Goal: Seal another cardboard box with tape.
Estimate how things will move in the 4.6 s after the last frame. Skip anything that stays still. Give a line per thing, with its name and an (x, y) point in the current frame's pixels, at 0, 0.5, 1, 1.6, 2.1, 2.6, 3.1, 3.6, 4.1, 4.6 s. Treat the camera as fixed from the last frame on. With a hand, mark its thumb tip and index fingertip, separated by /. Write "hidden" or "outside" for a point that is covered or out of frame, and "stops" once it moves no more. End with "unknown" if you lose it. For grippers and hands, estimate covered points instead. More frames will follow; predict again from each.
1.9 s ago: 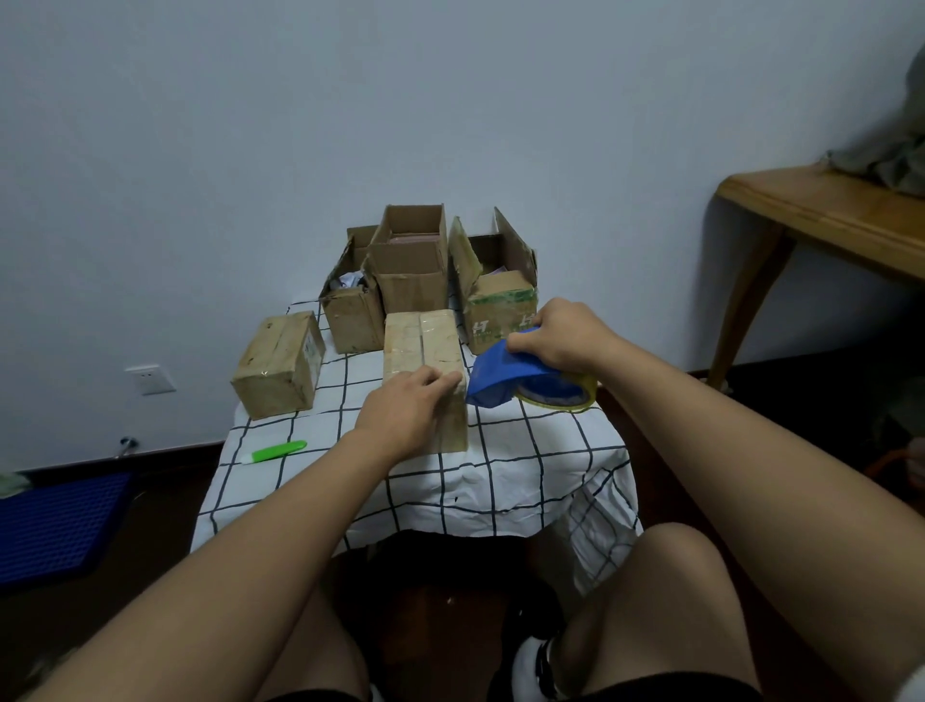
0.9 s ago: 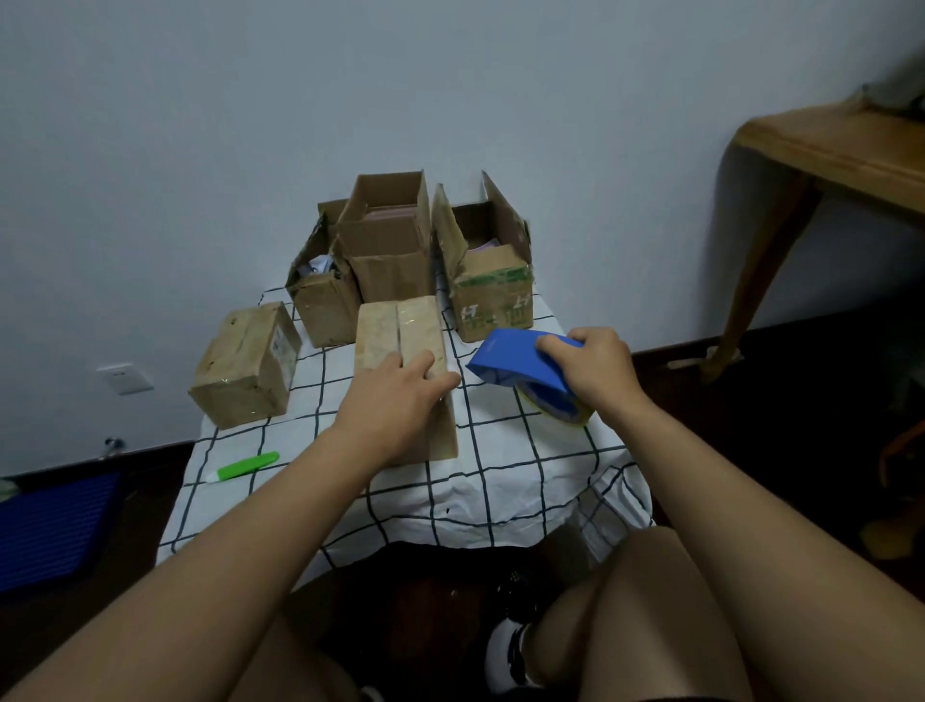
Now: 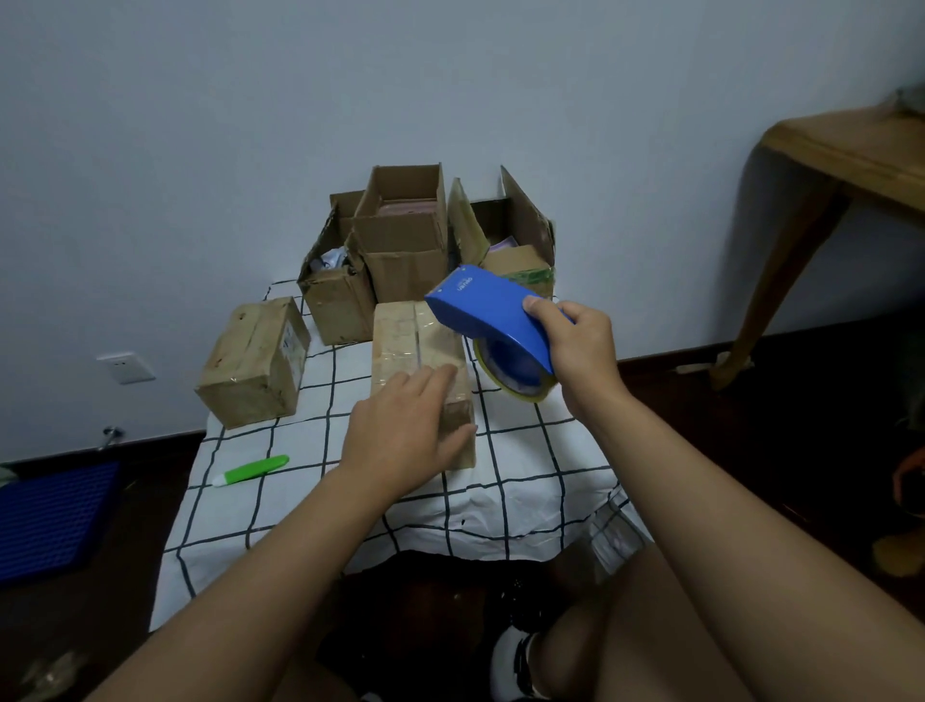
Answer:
blue tape dispenser with tape roll: (496, 327) (459, 310) (458, 311) (456, 311) (457, 310) (456, 310) (453, 311) (440, 307) (395, 326) (399, 332)
left hand: (473, 422)/(452, 370) (461, 394)/(439, 401) (462, 407)/(480, 390) (461, 403)/(481, 398) (476, 419)/(478, 404) (475, 411)/(475, 403) (471, 403)/(473, 384) (434, 406)/(447, 377) (389, 423)/(370, 392) (381, 435)/(375, 408)
right hand: (525, 297)/(533, 335) (484, 274)/(485, 306) (480, 276)/(488, 315) (478, 276)/(483, 312) (479, 275)/(484, 313) (479, 274)/(484, 310) (477, 275)/(479, 308) (465, 274)/(475, 310) (416, 292)/(430, 330) (421, 294)/(427, 328)

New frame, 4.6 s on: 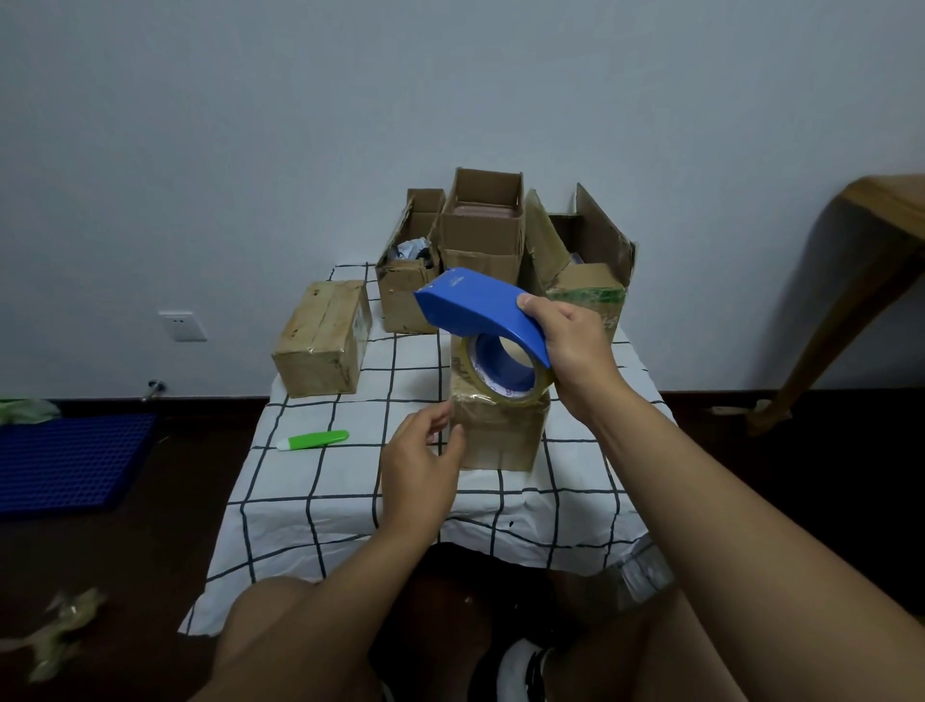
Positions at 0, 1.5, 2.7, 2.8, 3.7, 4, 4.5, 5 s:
blue tape dispenser with tape roll: (490, 329) (490, 329) (489, 328) (488, 328) (533, 318) (540, 325) stops
left hand: (456, 425)/(452, 399) (469, 406)/(460, 426) (442, 408)/(437, 407) (442, 408)/(441, 412) (471, 398)/(444, 421) (505, 399)/(474, 384) (512, 408)/(475, 399) (525, 412)/(478, 401)
right hand: (520, 295)/(515, 329) (521, 296)/(515, 324) (521, 296)/(513, 324) (521, 295)/(515, 325) (568, 289)/(558, 319) (575, 295)/(564, 316) stops

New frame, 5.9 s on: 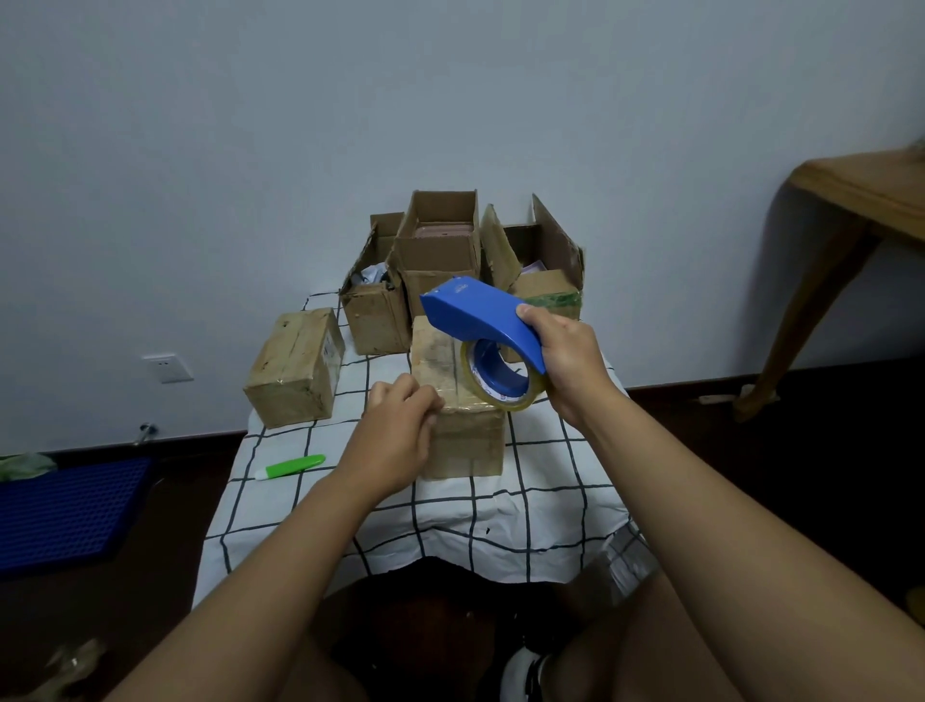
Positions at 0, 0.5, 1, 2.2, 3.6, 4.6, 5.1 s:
blue tape dispenser with tape roll: (490, 337) (570, 345) (555, 337) (513, 343) (488, 390) (517, 392) (543, 378)
closed taped cardboard box: (457, 398) (455, 384) (431, 423) (441, 400) stops
left hand: (439, 415)/(438, 410) (511, 402)/(476, 380) (399, 428)/(426, 384) (437, 428)/(438, 390) (393, 361)/(410, 367) (346, 375)/(348, 377) (370, 391)/(372, 395)
right hand: (518, 306)/(510, 326) (602, 321)/(593, 345) (586, 313)/(577, 335) (543, 319)/(534, 336) (516, 359)/(525, 388) (532, 361)/(551, 386) (541, 340)/(565, 367)

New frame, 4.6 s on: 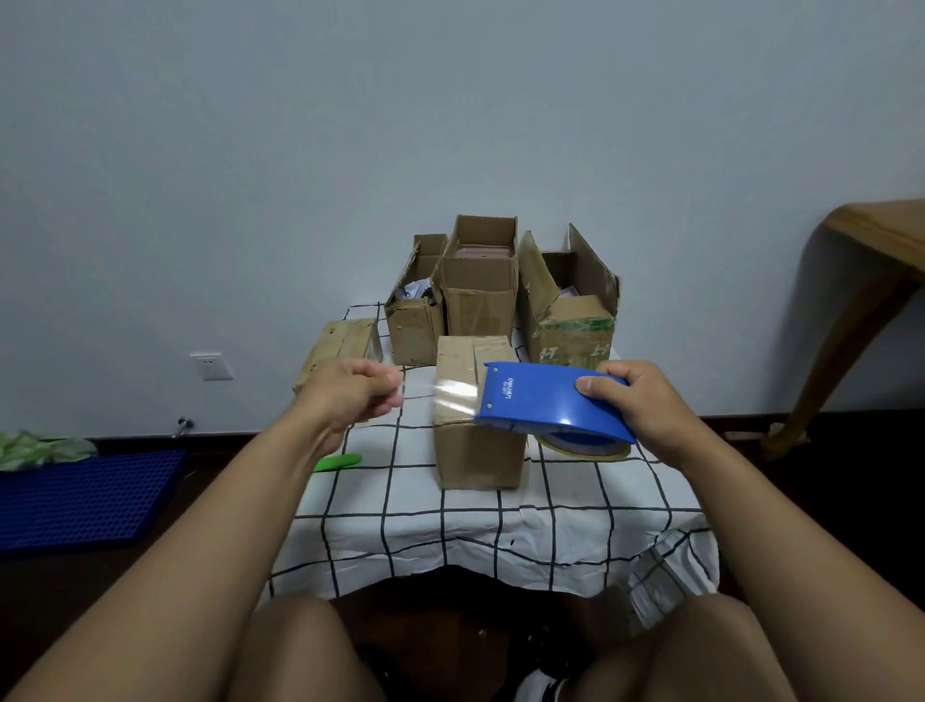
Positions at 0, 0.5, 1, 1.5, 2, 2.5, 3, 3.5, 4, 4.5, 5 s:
blue tape dispenser with tape roll: (558, 405) (582, 395) (598, 399) (593, 394) (594, 396) (594, 397) (590, 403) (588, 411) (587, 413) (591, 414) (614, 422)
left hand: (397, 380)/(399, 382) (416, 397)/(418, 400) (432, 407)/(424, 405) (437, 410)/(432, 416) (439, 413)/(433, 420) (435, 412)/(436, 418) (434, 418)/(425, 421) (441, 423)/(437, 429) (415, 400)/(429, 390) (493, 454)/(503, 422) (503, 463)/(503, 423)
right hand: (575, 377)/(590, 402) (582, 359)/(604, 386) (596, 361)/(624, 386) (588, 355)/(612, 381) (589, 355)/(611, 382) (589, 356)/(610, 383) (587, 366)/(614, 391) (593, 377)/(623, 400) (591, 379)/(623, 401) (595, 378)/(618, 401) (621, 386)/(641, 411)

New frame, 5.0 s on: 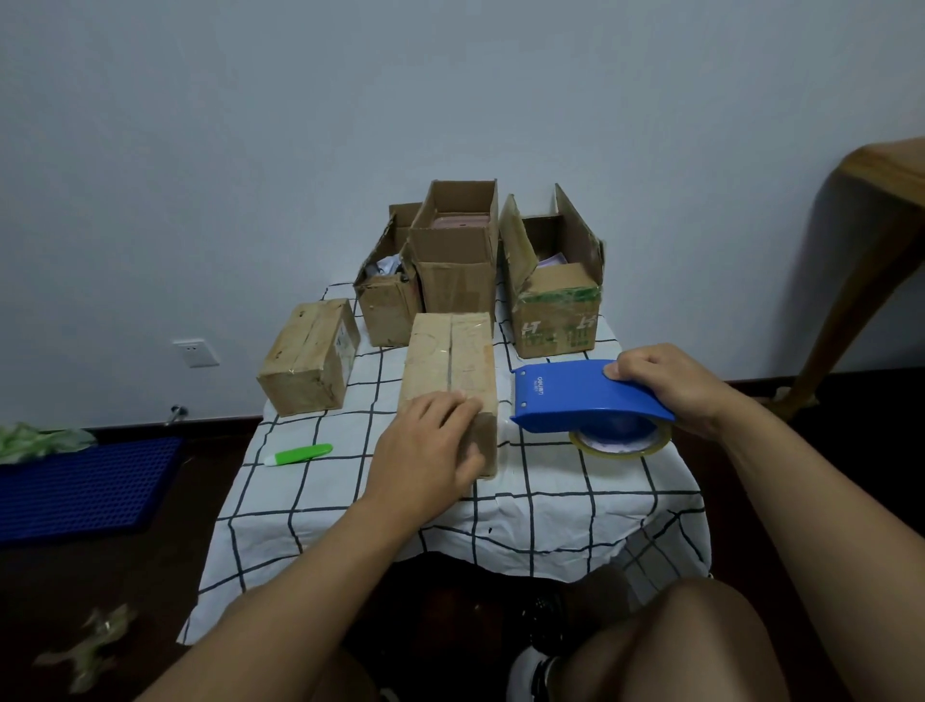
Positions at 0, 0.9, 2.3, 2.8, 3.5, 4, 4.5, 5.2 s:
blue tape dispenser with tape roll: (591, 404) (601, 409) (580, 410) (621, 406) (588, 398) (577, 392) (551, 363) (552, 362)
left hand: (471, 452)/(470, 409) (487, 436)/(490, 395) (461, 437)/(492, 390) (504, 421)/(477, 406) (492, 397)/(477, 403) (500, 418)/(473, 412) (493, 424)/(473, 403) (503, 430)/(472, 412)
right hand: (599, 364)/(620, 391) (611, 372)/(644, 397) (562, 361)/(590, 389) (620, 369)/(647, 401) (602, 373)/(620, 408) (602, 367)/(610, 402) (582, 338)/(583, 372) (584, 336)/(582, 368)

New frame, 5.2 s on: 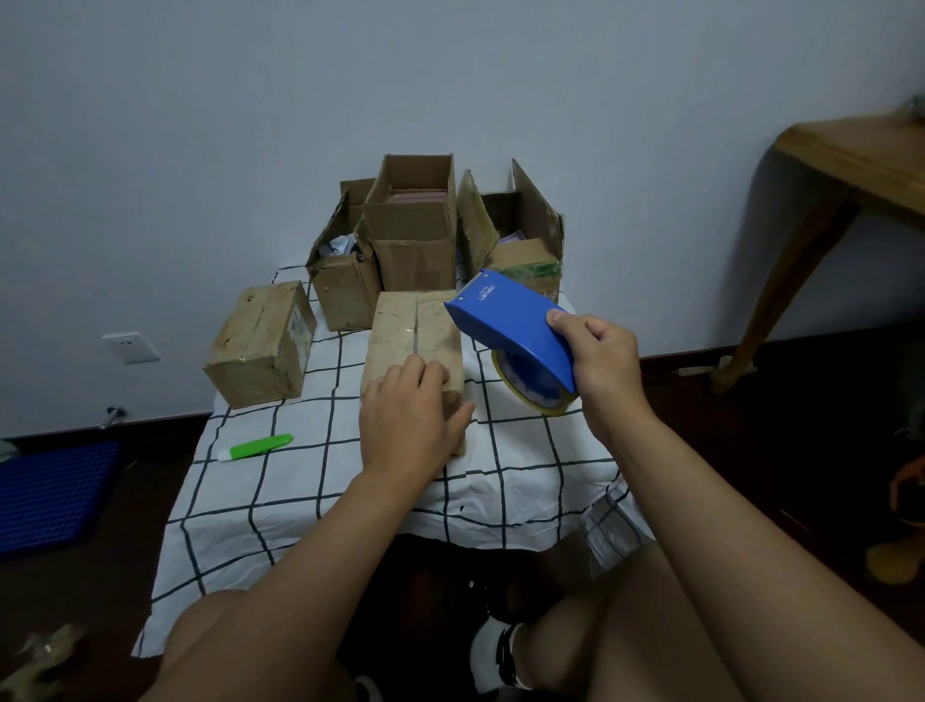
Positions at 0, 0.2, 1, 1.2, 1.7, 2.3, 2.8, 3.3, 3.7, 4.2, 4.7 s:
blue tape dispenser with tape roll: (517, 336) (519, 335) (507, 324) (504, 325) (495, 322) (463, 320) (398, 305) (399, 320) stops
left hand: (471, 407)/(439, 391) (465, 407)/(436, 392) (456, 390)/(436, 398) (449, 381)/(426, 389) (457, 394)/(425, 397) (381, 381)/(387, 372) (364, 397)/(370, 379) (371, 421)/(361, 397) (354, 413)/(361, 403) (366, 412)/(361, 410) (361, 415)/(365, 421)
right hand: (548, 309)/(547, 342) (549, 307)/(548, 339) (540, 300)/(538, 332) (537, 298)/(533, 328) (528, 294)/(526, 328) (487, 283)/(499, 323) (419, 266)/(434, 302) (423, 282)/(428, 315) stops

